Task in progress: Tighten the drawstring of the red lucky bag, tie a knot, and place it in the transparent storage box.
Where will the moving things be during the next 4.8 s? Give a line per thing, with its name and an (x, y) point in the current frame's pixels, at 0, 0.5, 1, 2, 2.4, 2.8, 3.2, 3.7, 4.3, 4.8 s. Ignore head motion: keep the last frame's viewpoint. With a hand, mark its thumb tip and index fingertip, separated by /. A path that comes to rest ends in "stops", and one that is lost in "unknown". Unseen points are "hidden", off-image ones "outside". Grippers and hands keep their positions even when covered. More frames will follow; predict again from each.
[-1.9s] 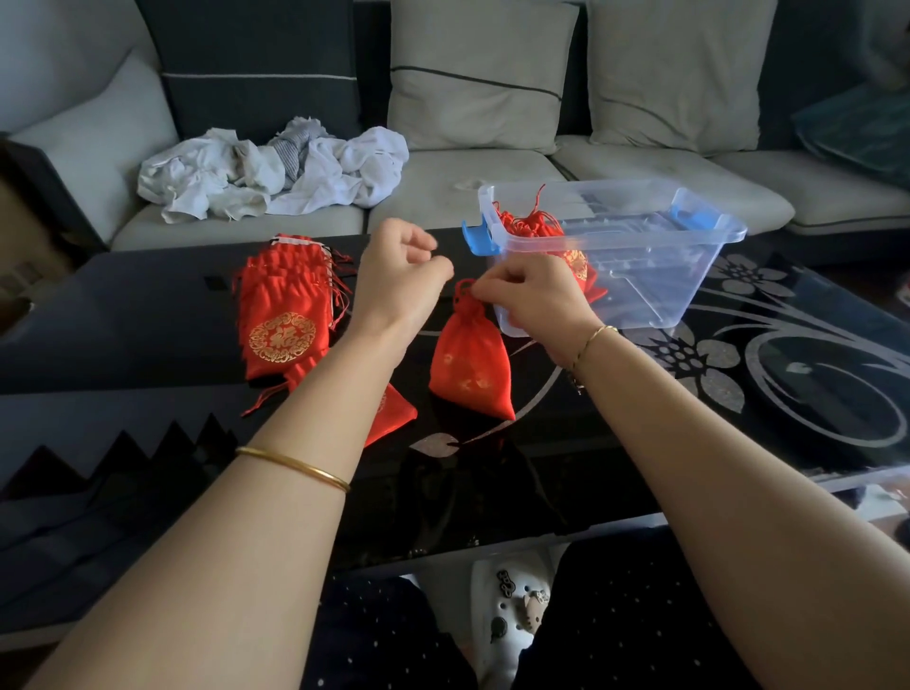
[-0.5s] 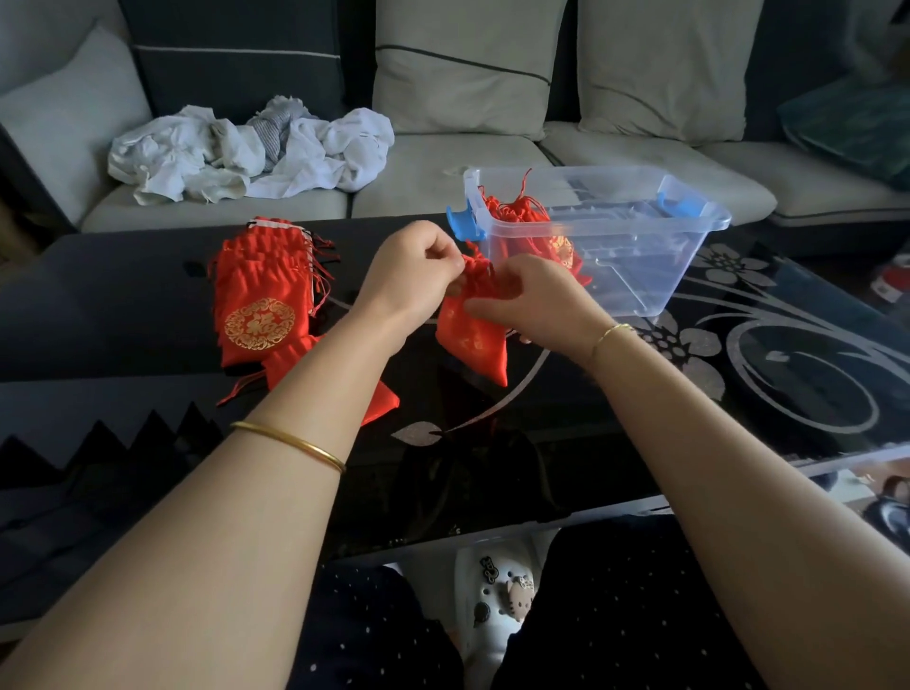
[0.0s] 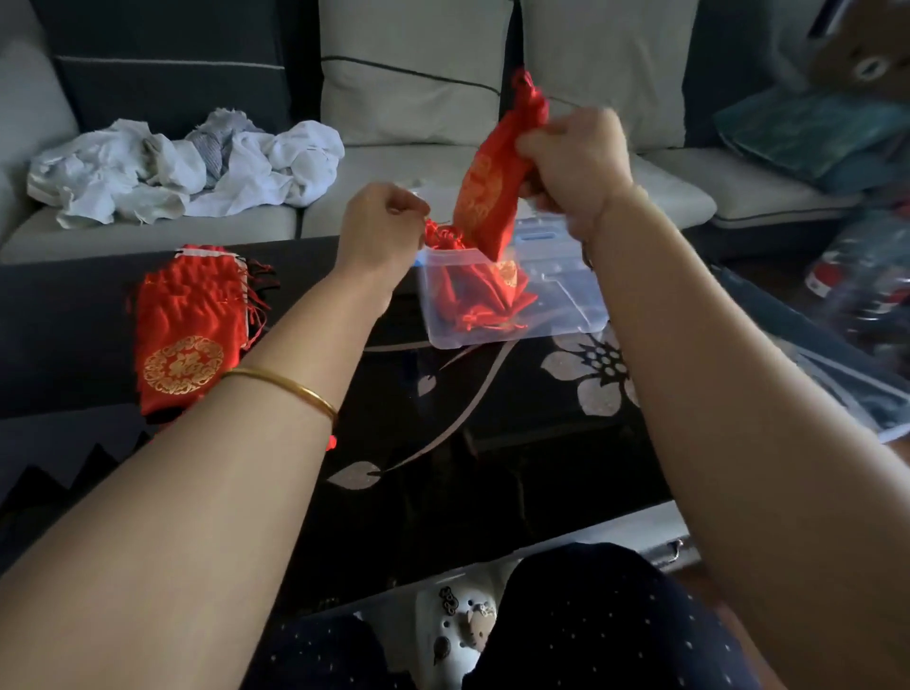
red drawstring lucky bag: (495, 182) (519, 279) (518, 298) stops
red drawstring lucky bag: (331, 441) (331, 441) (289, 438) (370, 438) (377, 425) (396, 414) (405, 405) (387, 391) (335, 350) (392, 409)
left hand: (410, 212)/(428, 215) (350, 225)/(355, 206) (308, 397)/(278, 380) (340, 382)/(336, 374) (348, 353)/(345, 354) (339, 360)/(345, 372) (309, 361)/(313, 369) (283, 330)/(300, 346) (247, 222)/(270, 252) (379, 280)/(381, 292)
right hand: (523, 147)/(517, 165) (507, 232)/(507, 240) (390, 268)/(374, 267) (438, 371)/(415, 338) (408, 350)/(398, 357) (423, 324)/(415, 345) (447, 324)/(433, 342) (458, 313)/(451, 336) (461, 242)/(449, 267) (382, 214)/(358, 255)

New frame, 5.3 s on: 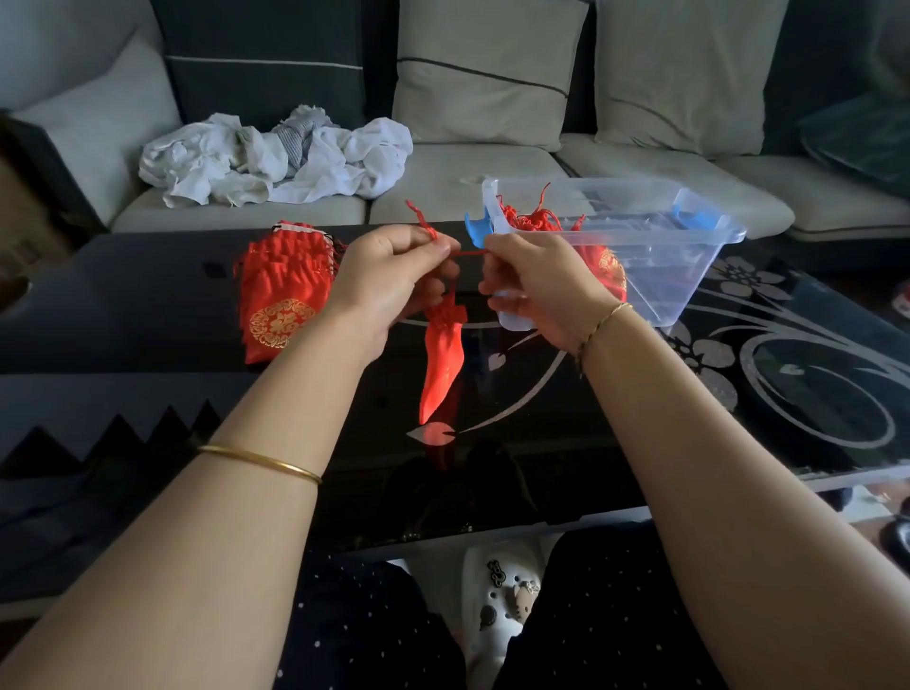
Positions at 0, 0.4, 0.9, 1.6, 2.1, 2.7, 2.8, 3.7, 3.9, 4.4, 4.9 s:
red drawstring lucky bag: (442, 356) (468, 339) (447, 373) (456, 345) (454, 342) (470, 349) (474, 358) (464, 362) (456, 362) (459, 353) (450, 363)
left hand: (446, 245)/(461, 248) (453, 271)/(472, 258) (452, 257)/(470, 220) (434, 246)/(452, 238) (394, 254)/(421, 290) (437, 244)/(453, 267) (464, 262)/(474, 280) (442, 276)/(457, 281) (439, 275)/(449, 278) (445, 282)/(435, 241) (462, 279)/(464, 274)
right hand: (483, 239)/(482, 264) (483, 248)/(471, 271) (452, 281)/(436, 286) (509, 232)/(509, 266) (530, 243)/(522, 262) (532, 241)/(519, 261) (525, 222)/(513, 245) (453, 297)/(472, 278) (447, 299)/(450, 287) (455, 284)/(452, 293) (467, 286)/(472, 291)

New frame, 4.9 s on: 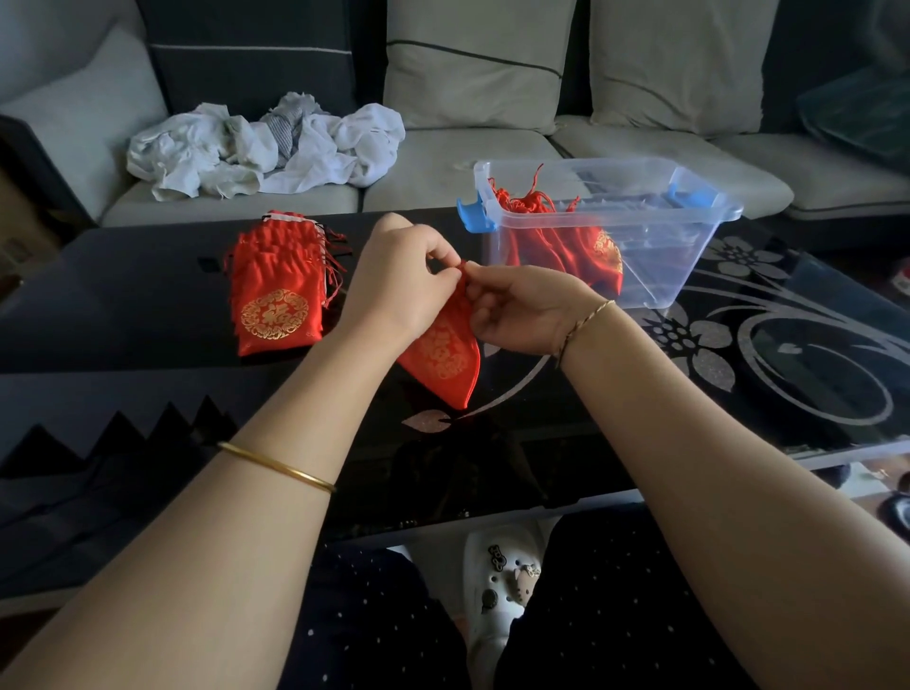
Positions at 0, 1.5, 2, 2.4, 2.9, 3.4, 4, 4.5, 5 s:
red drawstring lucky bag: (445, 350) (605, 121) (622, 265) stops
red drawstring lucky bag: (276, 292) (276, 292) (276, 292) (278, 292) (403, 387) (413, 393) (433, 331) stops
left hand: (454, 263)/(456, 258) (500, 168)/(518, 176) (406, 206)/(420, 205) (321, 339)/(297, 323) (404, 366)/(401, 378) (385, 343)/(379, 339) (411, 266)/(408, 265) (377, 281)/(383, 262) (361, 278)/(366, 273)
right hand: (459, 271)/(464, 275) (651, 114)/(654, 107) (626, 171)/(607, 165) (423, 275)/(401, 284) (425, 326)/(424, 341) (473, 335)/(458, 333) (477, 290)/(470, 293) (491, 260)/(482, 270) (514, 258)/(501, 266)

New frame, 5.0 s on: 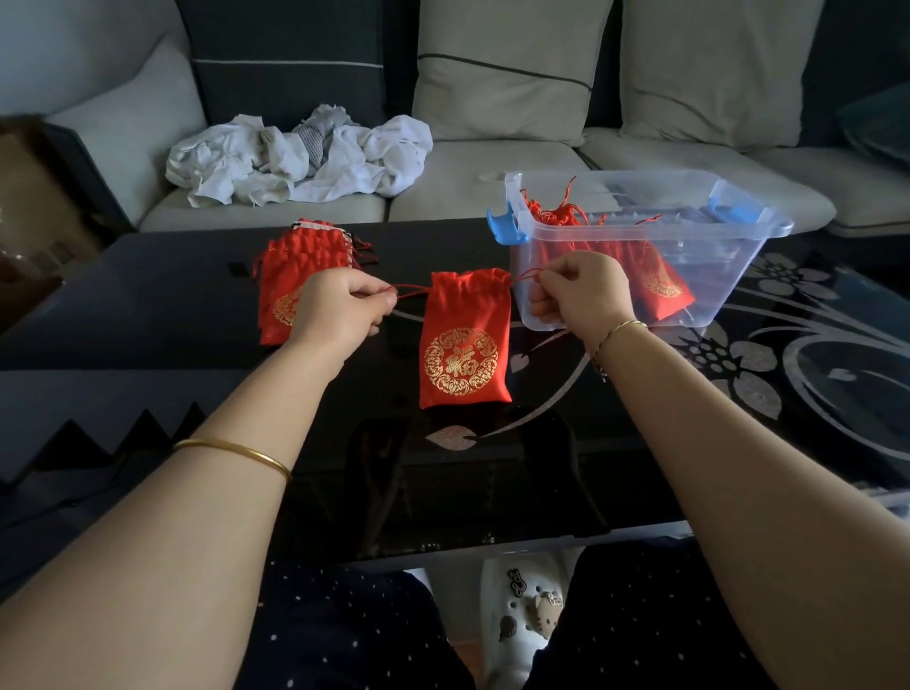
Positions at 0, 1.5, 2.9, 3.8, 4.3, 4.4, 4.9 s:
red drawstring lucky bag: (464, 343) (454, 323) (450, 350) (441, 359) (447, 319) (452, 340) (464, 357)
left hand: (388, 288)/(394, 283) (352, 202)/(369, 226) (462, 249)/(464, 240) (439, 236)/(456, 231) (350, 248)/(360, 262) (351, 245)/(365, 256) (496, 272)/(480, 297)
right hand: (546, 271)/(532, 279) (558, 229)/(550, 238) (475, 267)/(478, 293) (491, 229)/(486, 262) (512, 232)/(527, 263) (513, 254)/(527, 278) (489, 169)/(478, 227)

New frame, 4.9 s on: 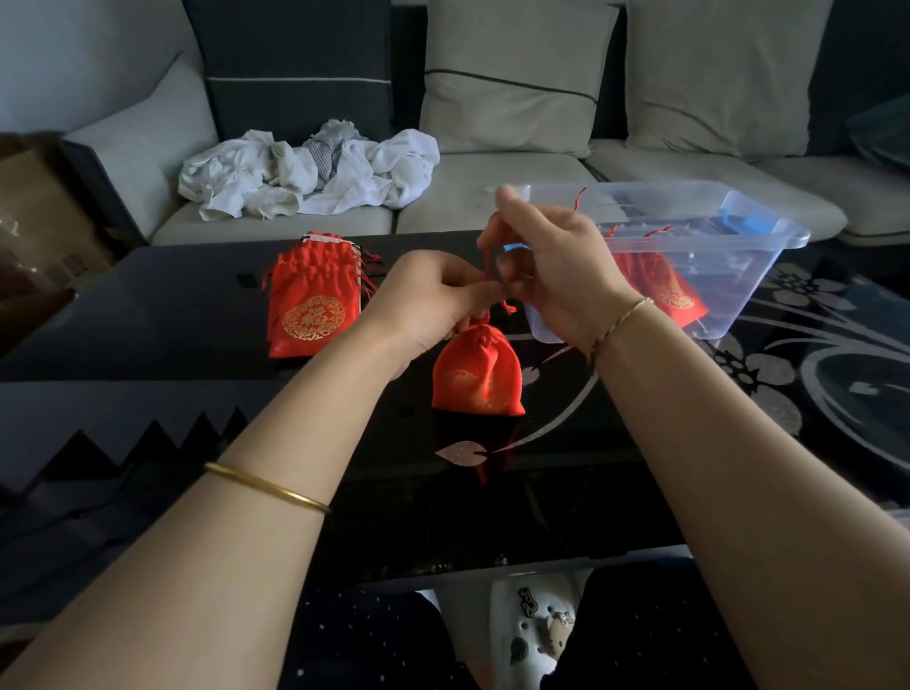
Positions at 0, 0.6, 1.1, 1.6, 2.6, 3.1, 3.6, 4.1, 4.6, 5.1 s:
red drawstring lucky bag: (476, 373) (469, 365) (475, 368) (478, 355) (541, 320) (652, 168) (581, 289) stops
red drawstring lucky bag: (313, 302) (313, 302) (313, 302) (313, 302) (313, 302) (313, 302) (313, 302) (315, 302) (409, 378) (465, 429)
left hand: (508, 286)/(492, 311) (457, 270)/(471, 282) (468, 268)/(471, 255) (478, 285)/(472, 282) (508, 228)/(518, 233) (521, 228)/(535, 218) (499, 246)/(509, 237) (354, 354)/(329, 324) (438, 383)/(434, 370) (439, 386)/(415, 382)
right hand: (501, 183)/(490, 241) (466, 304)/(470, 286) (473, 285)/(473, 294) (479, 291)/(478, 293) (561, 288)/(559, 302) (652, 150)/(645, 165) (609, 216)/(590, 221) (437, 336)/(422, 335) (468, 344)/(456, 356) (526, 364)/(509, 356)

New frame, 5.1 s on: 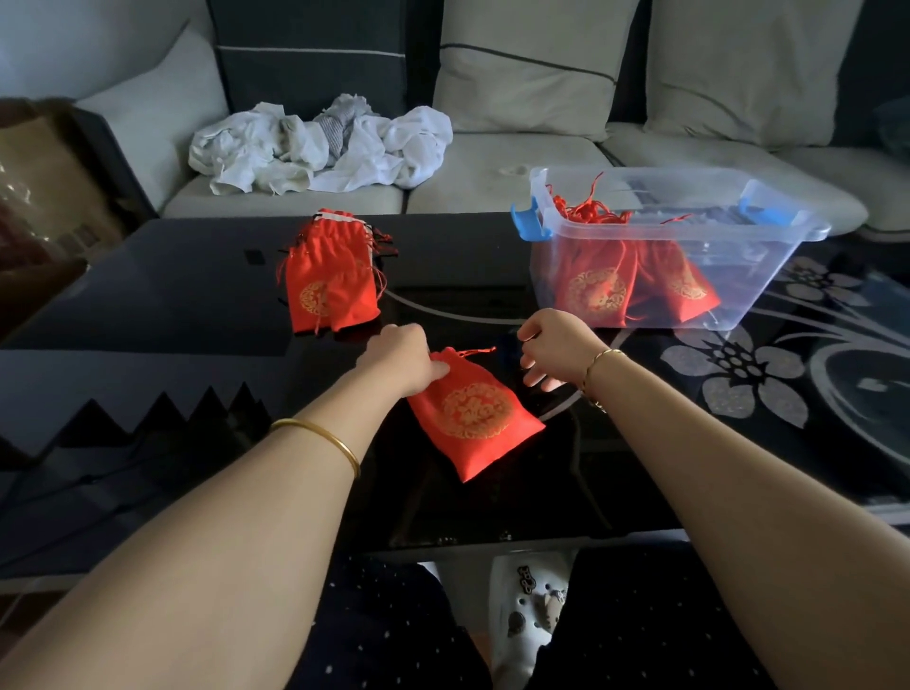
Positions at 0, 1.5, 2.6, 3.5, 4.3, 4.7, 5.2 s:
red drawstring lucky bag: (472, 410) (495, 324) (504, 335) (497, 338) (482, 355) (475, 343) (480, 330)
left hand: (448, 366)/(425, 362) (426, 269)/(441, 261) (450, 176)/(478, 203) (513, 214)/(524, 211) (500, 225)/(522, 182) (453, 215)/(471, 230) (419, 226)/(428, 232)
right hand: (536, 348)/(519, 339) (581, 267)/(561, 283) (602, 174)/(579, 214) (533, 206)/(548, 238) (492, 263)/(480, 271) (549, 209)/(545, 240) (561, 262)/(560, 273)

